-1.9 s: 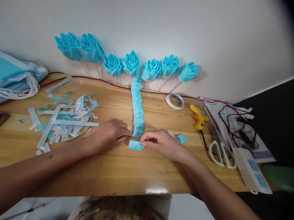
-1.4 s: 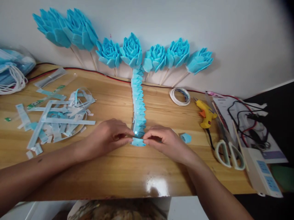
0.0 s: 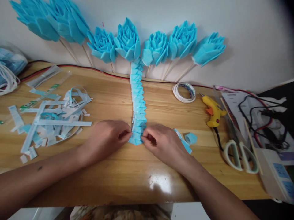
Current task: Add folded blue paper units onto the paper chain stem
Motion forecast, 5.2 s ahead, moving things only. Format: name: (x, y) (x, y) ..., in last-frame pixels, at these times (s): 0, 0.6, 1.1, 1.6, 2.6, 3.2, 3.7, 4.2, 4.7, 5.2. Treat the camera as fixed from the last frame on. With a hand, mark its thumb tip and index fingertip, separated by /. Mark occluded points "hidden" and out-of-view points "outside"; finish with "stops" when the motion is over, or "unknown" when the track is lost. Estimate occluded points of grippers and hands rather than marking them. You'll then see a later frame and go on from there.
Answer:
wooden skewer: (254, 147) (254, 147) (254, 147) (254, 147) (238, 114) (293, 132) (225, 114) (187, 126) (205, 128) (193, 126)
left hand: (129, 132)/(126, 137) (129, 131)/(130, 135) (125, 133)/(131, 135) (124, 133)/(133, 133) (124, 136)/(129, 132) (121, 137)/(130, 138) (121, 141)/(132, 142) (122, 141)/(130, 143) (125, 138)/(130, 139) (124, 137)/(133, 138)
right hand: (146, 137)/(147, 140) (147, 137)/(136, 139) (151, 134)/(142, 133) (151, 133)/(142, 134) (239, 125)/(237, 114) outside (203, 117)/(181, 126) (159, 130)/(150, 137) (165, 131)/(154, 137) (161, 129)/(152, 137)

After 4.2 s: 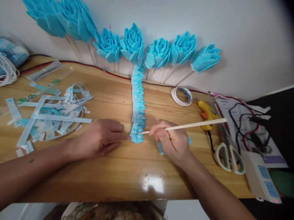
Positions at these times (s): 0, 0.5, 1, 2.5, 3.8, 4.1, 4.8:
wooden skewer: (184, 126) (200, 131) (187, 128) (197, 128) (189, 138) (186, 148) (186, 147)
left hand: (122, 139)/(129, 142) (124, 136)/(129, 138) (123, 135)/(132, 136) (127, 135)/(133, 137) (128, 130)/(132, 125) unknown
right hand: (158, 129)/(150, 136) (165, 130)/(154, 136) (160, 129)/(151, 136) (170, 130)/(158, 137) (159, 134)/(149, 139) (156, 138)/(148, 142) (158, 136)/(148, 139)

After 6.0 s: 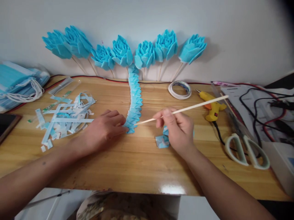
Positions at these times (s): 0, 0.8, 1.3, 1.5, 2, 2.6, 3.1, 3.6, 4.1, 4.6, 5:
wooden skewer: (182, 110) (171, 120) (169, 134) (169, 134) (171, 128) (174, 134) (171, 122) (179, 119) (179, 115) (174, 118) (169, 119)
left hand: (125, 130)/(126, 132) (123, 130)/(125, 133) (116, 122)/(123, 126) (116, 123)/(125, 126) (117, 121)/(120, 123) (118, 123)/(122, 125) (121, 132)/(124, 134) (123, 131)/(125, 132) (122, 131)/(128, 132) (123, 132)/(128, 132) (120, 130)/(128, 133)
right hand: (165, 111)/(154, 120) (149, 121)/(141, 127) (143, 130)/(139, 134) (143, 130)/(139, 135) (144, 126)/(143, 133) (144, 129)/(139, 133) (146, 123)/(141, 128) (155, 119)/(147, 125) (157, 115)/(148, 122) (151, 119)/(144, 125) (147, 120)/(142, 127)

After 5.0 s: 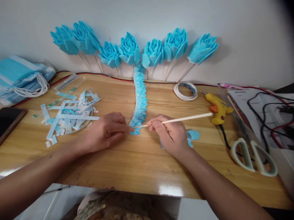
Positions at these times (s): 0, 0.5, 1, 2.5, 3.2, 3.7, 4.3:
wooden skewer: (174, 120) (175, 120) (193, 108) (262, 135) stops
left hand: (125, 130)/(133, 133) (122, 125)/(130, 127) (124, 125)/(128, 126) outside (129, 131)/(124, 138) (130, 129)/(134, 128) (131, 128)/(134, 128)
right hand: (154, 121)/(148, 127) (156, 120)/(149, 128) (185, 106)/(170, 118) (180, 126)/(172, 123) (144, 136)/(147, 134) (149, 131)/(143, 131) (148, 131)/(141, 130)

